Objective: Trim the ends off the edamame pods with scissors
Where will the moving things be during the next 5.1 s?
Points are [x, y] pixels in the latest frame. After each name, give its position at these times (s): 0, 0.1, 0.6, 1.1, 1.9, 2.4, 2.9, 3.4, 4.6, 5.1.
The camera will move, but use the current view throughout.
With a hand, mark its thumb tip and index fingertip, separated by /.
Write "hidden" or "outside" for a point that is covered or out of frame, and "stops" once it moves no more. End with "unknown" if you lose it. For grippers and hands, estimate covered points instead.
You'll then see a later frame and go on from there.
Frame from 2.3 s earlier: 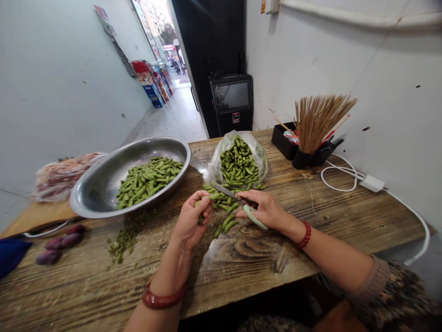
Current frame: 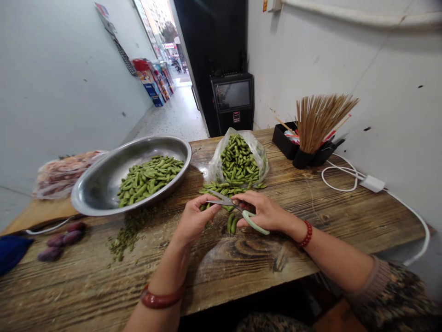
scissors with pale green handles: [240, 209] [240, 209] [240, 210] [240, 209] [240, 203] [239, 205] [238, 205] [239, 204] [246, 195] [247, 191]
left hand: [222, 206]/[221, 204] [223, 206]/[222, 205] [222, 205]/[221, 204] [223, 206]/[224, 204] [213, 199]/[212, 195] [222, 202]/[220, 201] [216, 197]/[216, 197] [220, 199]/[220, 202] [168, 165]/[166, 168] [198, 184]/[201, 181]
right hand: [238, 227]/[232, 200] [238, 228]/[232, 201] [238, 227]/[232, 200] [238, 225]/[233, 203] [238, 220]/[234, 197] [237, 222]/[232, 199] [236, 221]/[232, 197] [237, 220]/[233, 197] [240, 205]/[239, 187] [242, 202]/[242, 185]

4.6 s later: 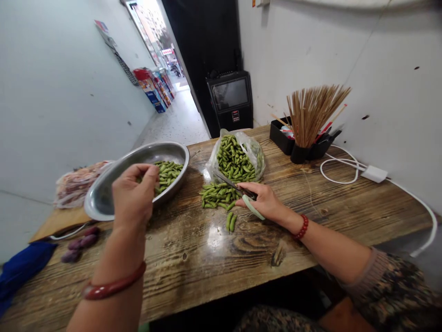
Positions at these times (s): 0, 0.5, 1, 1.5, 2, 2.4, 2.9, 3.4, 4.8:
scissors with pale green handles: [242, 194] [243, 190] [243, 190] [244, 188] [241, 192] [238, 199] [238, 202] [240, 200] [237, 202]
green edamame pod: hidden hidden hidden [217, 203] [213, 196] [213, 199] [211, 203] [215, 196] [208, 196]
left hand: [164, 171]/[163, 174] [195, 186]/[199, 183] [224, 202]/[229, 200] [222, 203]/[225, 200] [218, 199]/[216, 196] [220, 198]/[224, 200] [221, 200]/[226, 202] [220, 198]/[223, 199] [212, 195]/[212, 192]
right hand: [237, 204]/[235, 186] [239, 201]/[237, 185] [238, 201]/[237, 184] [239, 199]/[239, 184] [237, 205]/[235, 187] [236, 215]/[230, 191] [236, 218]/[230, 193] [236, 213]/[233, 193] [234, 220]/[229, 194]

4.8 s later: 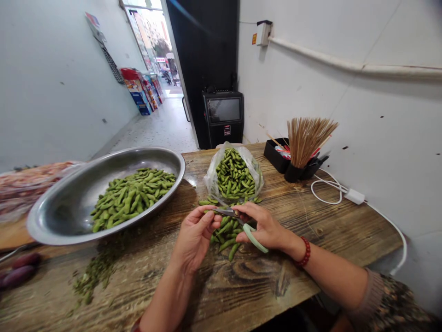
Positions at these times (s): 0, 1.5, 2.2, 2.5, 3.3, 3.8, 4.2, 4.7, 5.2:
green edamame pod: hidden hidden [209, 219] [214, 215] [210, 220] [209, 218] [204, 209] [206, 210] [212, 212]
left hand: [217, 212]/[214, 208] [219, 218]/[219, 221] [219, 218]/[216, 217] [218, 213]/[220, 213] [225, 219]/[225, 217] [222, 218]/[222, 215] [211, 210]/[208, 209] [213, 212]/[209, 210] [218, 214]/[214, 213]
right hand: [236, 241]/[232, 211] [239, 228]/[237, 207] [239, 227]/[237, 207] [237, 231]/[235, 209] [238, 241]/[231, 215] [238, 236]/[233, 214] stops

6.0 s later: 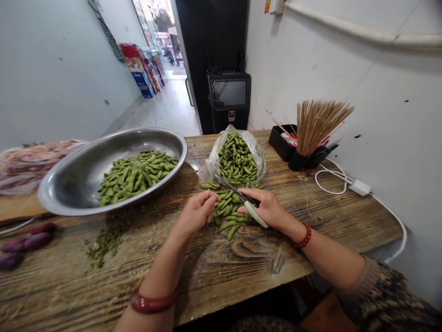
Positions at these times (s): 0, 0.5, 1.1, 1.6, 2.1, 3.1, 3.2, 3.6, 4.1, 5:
green edamame pod: hidden hidden [215, 192] [208, 199] [208, 199] [204, 190] [207, 191] [209, 192] hidden hidden
left hand: [219, 196]/[220, 203] [225, 215]/[224, 212] [220, 198]/[220, 194] [221, 199]/[220, 196] [222, 199]/[223, 198] [211, 192]/[206, 192] [213, 193]/[208, 193] [214, 194]/[209, 194] [208, 192]/[209, 195] [218, 197]/[219, 197]
right hand: [238, 211]/[237, 193] [239, 210]/[236, 192] [237, 215]/[234, 192] [237, 220]/[233, 194] [237, 221]/[232, 196] [236, 220]/[232, 194] [236, 220]/[232, 194] [236, 215]/[235, 195] [238, 211]/[237, 192] [238, 210]/[237, 192]

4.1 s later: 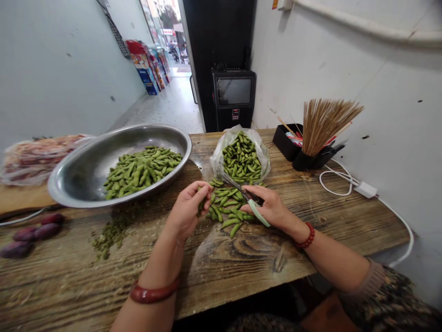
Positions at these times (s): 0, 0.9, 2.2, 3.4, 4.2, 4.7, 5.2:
left hand: [212, 188]/[213, 192] [222, 193]/[222, 194] [224, 195]/[222, 195] [222, 194]/[220, 192] [222, 194]/[219, 193] [209, 194]/[208, 191] [213, 217]/[221, 214]
right hand: [241, 209]/[241, 189] [242, 208]/[240, 189] [240, 217]/[236, 196] [240, 218]/[236, 193] [240, 218]/[236, 198] [242, 209]/[240, 191] [243, 208]/[241, 189]

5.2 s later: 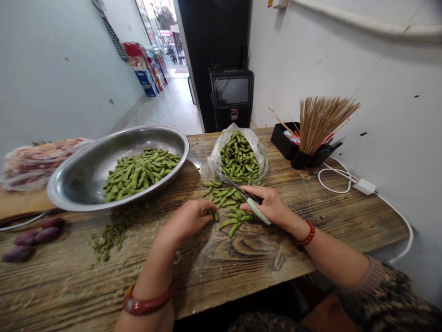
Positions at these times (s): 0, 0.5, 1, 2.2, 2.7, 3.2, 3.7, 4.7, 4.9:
scissors with pale green handles: [246, 196] [245, 195] [245, 195] [238, 201] [243, 199] [239, 199] [241, 200] [248, 193] [250, 193]
left hand: [212, 218]/[219, 214] [221, 206]/[224, 206] [216, 196]/[216, 192] [226, 199]/[224, 197] [219, 194]/[216, 193] [209, 187]/[205, 191] [218, 191]/[212, 195] unknown
right hand: [241, 208]/[239, 189] [240, 208]/[238, 190] [240, 208]/[238, 190] [237, 222]/[233, 195] [237, 215]/[235, 193] [237, 219]/[233, 191] [237, 218]/[234, 195] [241, 206]/[242, 186] [242, 204]/[243, 185]

